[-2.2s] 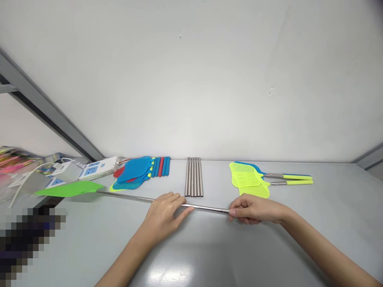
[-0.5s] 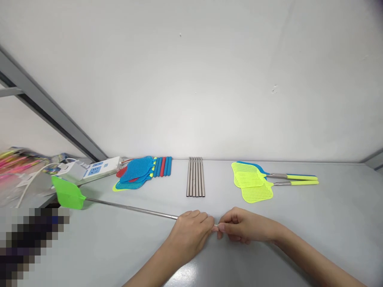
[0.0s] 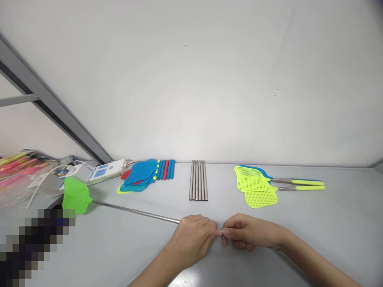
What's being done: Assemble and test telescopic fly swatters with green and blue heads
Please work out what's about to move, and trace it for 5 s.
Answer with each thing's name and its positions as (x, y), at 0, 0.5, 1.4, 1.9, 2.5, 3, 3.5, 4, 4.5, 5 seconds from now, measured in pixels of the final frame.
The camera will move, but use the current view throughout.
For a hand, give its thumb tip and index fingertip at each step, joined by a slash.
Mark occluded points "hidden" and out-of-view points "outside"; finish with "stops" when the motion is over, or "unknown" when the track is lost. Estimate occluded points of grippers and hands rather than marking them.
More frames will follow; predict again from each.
left hand: (217, 232)/(210, 240) (217, 230)/(209, 240) (213, 228)/(206, 238) (214, 228)/(204, 238) (211, 226)/(202, 236) (211, 226)/(203, 236) (210, 225)/(202, 236) (209, 223)/(202, 234) (211, 221)/(201, 233) (212, 220)/(201, 232)
right hand: (221, 231)/(228, 248) (221, 231)/(229, 248) (222, 230)/(227, 247) (222, 230)/(227, 247) (223, 230)/(228, 246) (223, 229)/(228, 245) (224, 230)/(227, 246) (225, 229)/(227, 243) (227, 229)/(229, 242) (228, 226)/(229, 240)

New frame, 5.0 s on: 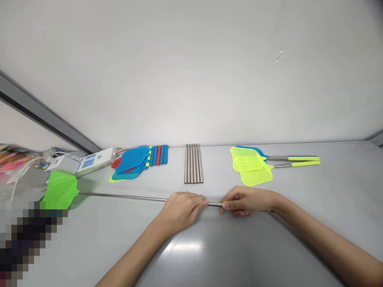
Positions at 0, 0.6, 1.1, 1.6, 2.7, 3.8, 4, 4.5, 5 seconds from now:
left hand: (206, 201)/(197, 212) (202, 201)/(193, 212) (201, 200)/(191, 210) (200, 200)/(190, 210) (199, 200)/(190, 210) (198, 199)/(191, 208) (198, 199)/(189, 208) stops

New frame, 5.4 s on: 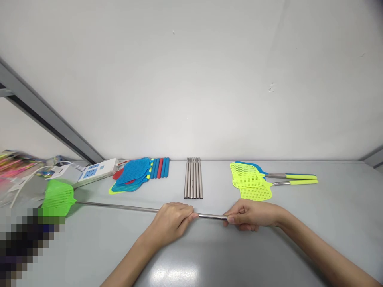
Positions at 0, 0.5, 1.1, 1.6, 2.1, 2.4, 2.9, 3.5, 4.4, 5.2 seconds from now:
green telescopic fly swatter: (157, 210) (157, 210) (161, 211) (161, 212) (160, 211) (161, 210) (160, 208) (161, 208) (164, 206) (167, 207)
left hand: (196, 214)/(186, 223) (194, 212)/(184, 222) (205, 219)/(201, 224) (208, 221)/(200, 224) (202, 218)/(195, 224) (200, 216)/(192, 222) (195, 214)/(185, 221) (192, 213)/(183, 219) (189, 211)/(179, 218) (187, 210)/(177, 217)
right hand: (230, 223)/(231, 232) (231, 221)/(231, 230) (231, 222)/(232, 233) (228, 224)/(235, 234) (231, 220)/(234, 231) (234, 220)/(236, 229) (234, 219)/(236, 228) (235, 217)/(236, 227) (238, 216)/(240, 226) (244, 214)/(244, 224)

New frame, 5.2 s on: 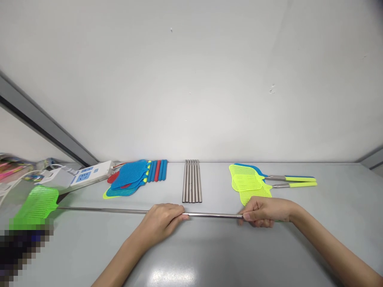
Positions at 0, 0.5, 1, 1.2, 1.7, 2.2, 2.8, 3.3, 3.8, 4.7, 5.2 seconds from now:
green telescopic fly swatter: (164, 213) (166, 213) (165, 212) (167, 213) (168, 213) (172, 216) (176, 216) (184, 213) (189, 218) (225, 229) (244, 220)
left hand: (185, 216)/(175, 223) (185, 215)/(175, 223) (182, 214)/(172, 222) (182, 214)/(172, 223) (182, 214)/(173, 220) (200, 221)/(198, 222) (199, 220)/(190, 226) (196, 216)/(189, 220) (200, 222)/(191, 226) (201, 230)/(200, 231) (183, 215)/(187, 213)
right hand: (244, 219)/(244, 228) (245, 219)/(245, 228) (248, 217)/(248, 227) (250, 218)/(249, 227) (249, 218)/(251, 228) (245, 225)/(247, 235) (242, 222)/(254, 234) (248, 218)/(258, 231) (240, 223)/(245, 236) (234, 236)/(235, 243) (250, 225)/(253, 234)

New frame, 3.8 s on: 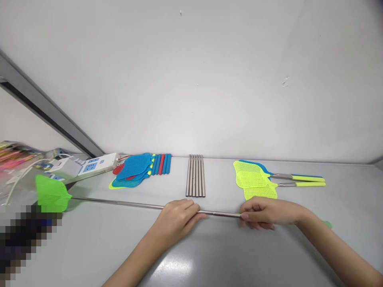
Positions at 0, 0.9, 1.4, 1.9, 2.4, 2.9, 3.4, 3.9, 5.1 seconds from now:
green telescopic fly swatter: (193, 211) (229, 224) (248, 215) (269, 223) (273, 216) (278, 235) (283, 234) (289, 240) (293, 241)
left hand: (204, 215)/(194, 219) (204, 223)/(202, 224) (187, 208)/(190, 206) (198, 218)/(203, 216) (184, 202)/(178, 209) (202, 222)/(192, 228) (199, 216)/(194, 223) (196, 214)/(188, 222) (204, 222)/(195, 231)
right hand: (244, 218)/(248, 231) (238, 231)/(238, 237) (255, 220)/(257, 229) (247, 226)/(246, 233) (254, 216)/(252, 226) (235, 229)/(238, 242) (234, 226)/(238, 238) (234, 227)/(234, 240) (224, 227)/(232, 243)

